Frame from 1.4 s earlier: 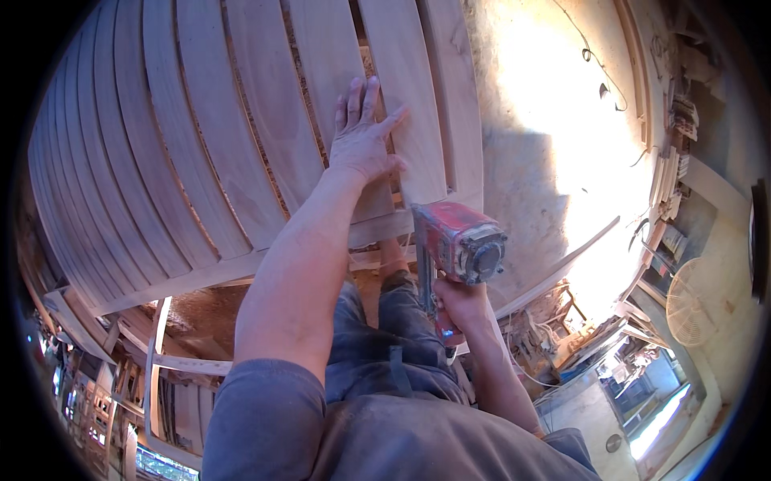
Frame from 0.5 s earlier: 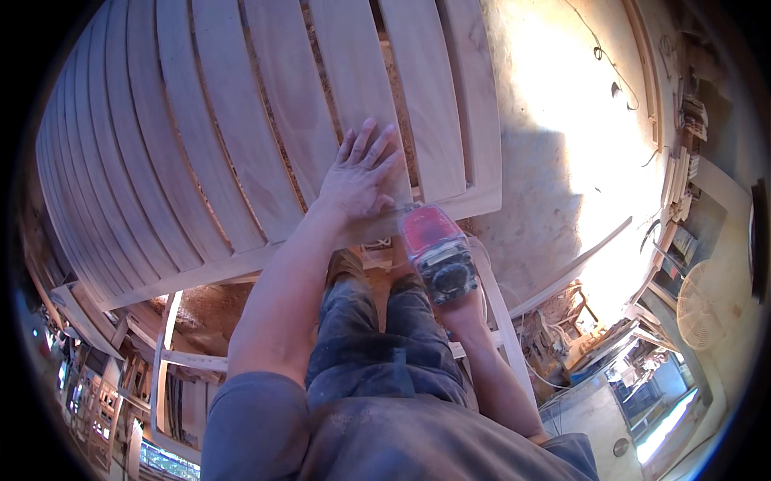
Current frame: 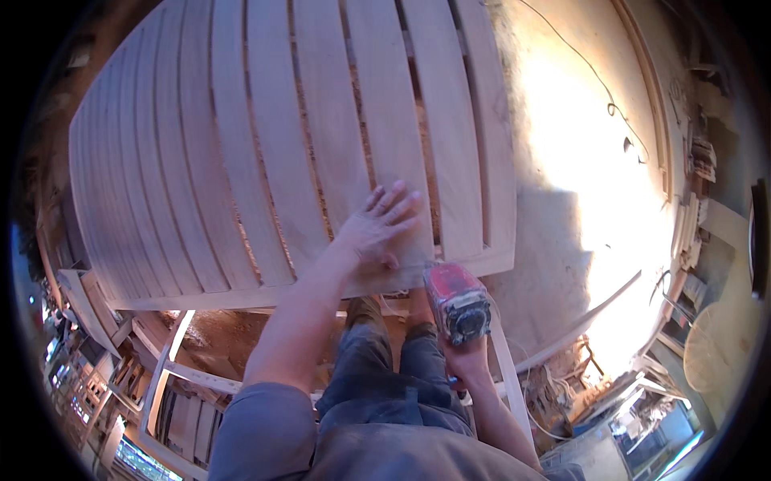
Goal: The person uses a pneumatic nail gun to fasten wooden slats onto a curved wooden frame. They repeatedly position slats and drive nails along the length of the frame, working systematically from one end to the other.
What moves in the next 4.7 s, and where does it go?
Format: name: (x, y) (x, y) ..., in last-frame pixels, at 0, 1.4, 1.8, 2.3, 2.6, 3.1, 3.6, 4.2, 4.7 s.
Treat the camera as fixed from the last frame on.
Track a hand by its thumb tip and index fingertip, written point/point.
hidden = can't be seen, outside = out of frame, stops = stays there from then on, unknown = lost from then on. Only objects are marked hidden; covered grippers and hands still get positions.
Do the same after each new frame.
red pneumatic nail gun: (455, 301) (398, 315) (407, 322) (466, 295) (449, 291) (452, 291) (460, 297) (461, 298) (458, 314)
right hand: (435, 335)/(444, 314) (419, 340)/(424, 309) (424, 344)/(430, 313) (446, 332)/(452, 316) (436, 324)/(446, 304) (432, 312)/(446, 290) (437, 333)/(444, 322) (441, 331)/(446, 323) (429, 347)/(436, 338)

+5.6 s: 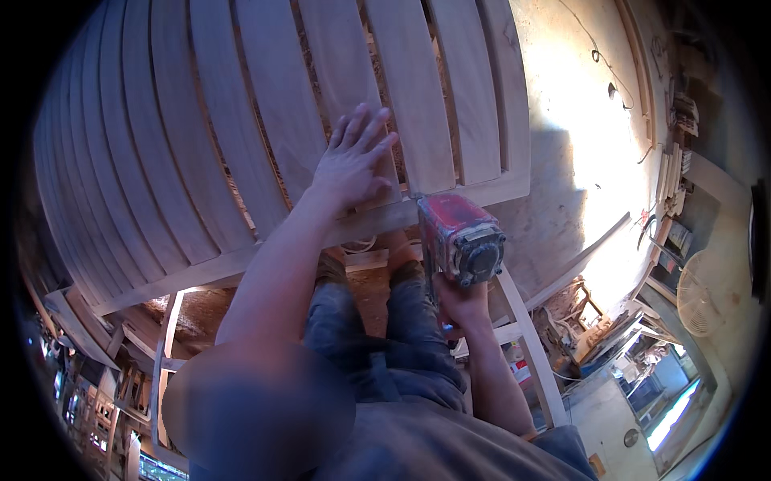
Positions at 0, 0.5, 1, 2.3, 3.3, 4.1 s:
red pneumatic nail gun: (458, 240) (453, 245) (436, 240) (422, 263) (390, 248) (394, 255)
left hand: (386, 183)/(392, 135) (366, 191)/(374, 142) (369, 192)/(375, 144) (331, 184)/(338, 146) (309, 209)/(317, 160) (307, 209)/(315, 162)
right hand: (432, 276)/(441, 260) (429, 288)/(431, 287) (422, 282)/(425, 275) (403, 306)/(407, 302) (366, 295)/(371, 275) (362, 298)/(367, 279)

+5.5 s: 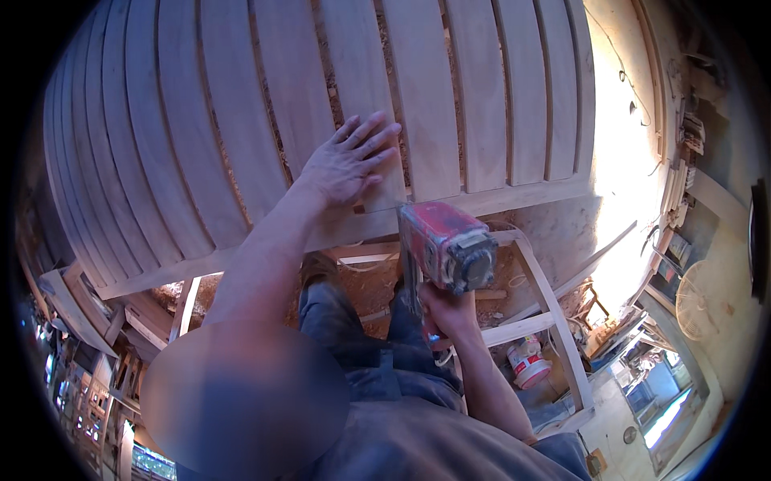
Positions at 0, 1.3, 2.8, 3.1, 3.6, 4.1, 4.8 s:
red pneumatic nail gun: (445, 248) (464, 247) (430, 270) (424, 267) (428, 272) (413, 267) (402, 262)
left hand: (379, 175)/(394, 147) (382, 174)/(399, 156) (386, 173)/(401, 154) (386, 173)/(402, 154) (359, 162)/(371, 131) (308, 184)/(306, 152) (313, 187)/(293, 150)
right hand: (424, 289)/(426, 292) (434, 289)/(435, 279) (405, 310)/(415, 294) (398, 308)/(408, 287) (403, 309)/(411, 299) (386, 308)/(398, 293) (377, 299)/(391, 283)

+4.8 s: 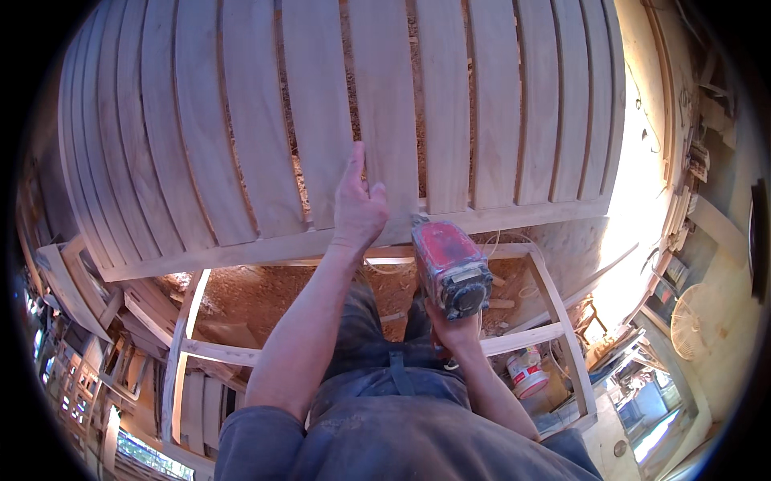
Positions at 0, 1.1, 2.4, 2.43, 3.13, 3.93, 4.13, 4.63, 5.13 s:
red pneumatic nail gun: (449, 266) (433, 260) (445, 249) (444, 248) (378, 267) (404, 272) (407, 271) (410, 282) (344, 273)
left hand: (379, 185)/(359, 145) (381, 186)/(367, 146) (335, 181)/(309, 154) (333, 186)/(309, 158) (322, 205)/(326, 164) (328, 207)/(329, 164) (328, 210)/(330, 166) (320, 211)/(324, 166) (280, 216)/(292, 173)
right hand: (424, 300)/(437, 285) (408, 298)/(421, 274) (434, 288)/(434, 276) (435, 287)/(435, 276) (357, 308)/(361, 308) (375, 307)/(378, 304) (378, 308)/(380, 307) (379, 323)/(383, 309) (321, 311)/(335, 289)

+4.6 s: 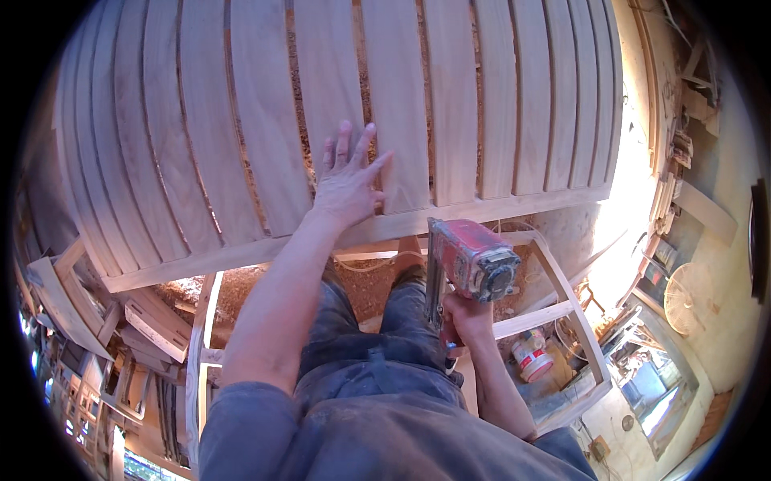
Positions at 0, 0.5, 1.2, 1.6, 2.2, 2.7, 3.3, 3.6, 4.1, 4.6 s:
red pneumatic nail gun: (471, 260) (412, 255) (380, 268) (377, 271) (459, 250) (446, 260) (338, 263) (324, 271) (319, 272) (342, 291)
left hand: (381, 198)/(388, 154) (339, 203)/(352, 160) (344, 205)/(356, 161) (347, 206)/(359, 162) (342, 203)/(352, 160) (316, 188)/(314, 143) (286, 198)/(281, 148) (285, 214)/(282, 161) (280, 215)/(281, 166) (287, 212)/(285, 166)
right hand: (445, 301)/(446, 288) (392, 294)/(402, 272) (369, 303)/(374, 284) (368, 304)/(373, 279) (434, 290)/(436, 287) (423, 302)/(424, 289) (336, 297)/(344, 265) (331, 302)/(336, 263) (324, 301)/(329, 265) (319, 318)/(333, 293)

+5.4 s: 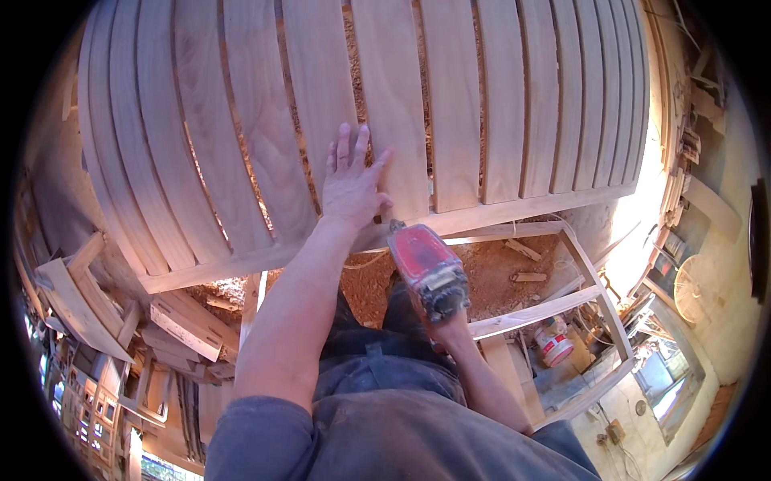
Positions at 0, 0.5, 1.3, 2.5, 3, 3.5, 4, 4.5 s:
red pneumatic nail gun: (426, 269) (456, 258) (397, 270) (327, 292) (391, 283) (412, 267) (379, 256) (390, 279)
left hand: (387, 201)/(388, 150) (385, 200)/(384, 149) (337, 218)/(336, 174) (334, 225)/(338, 178) stops
right hand: (407, 303)/(419, 272) (432, 293)/(443, 276) (383, 296)/(391, 266) (337, 316)/(350, 284) (368, 313)/(378, 289) (387, 304)/(389, 299) (367, 283)/(369, 266) (373, 307)/(378, 292)

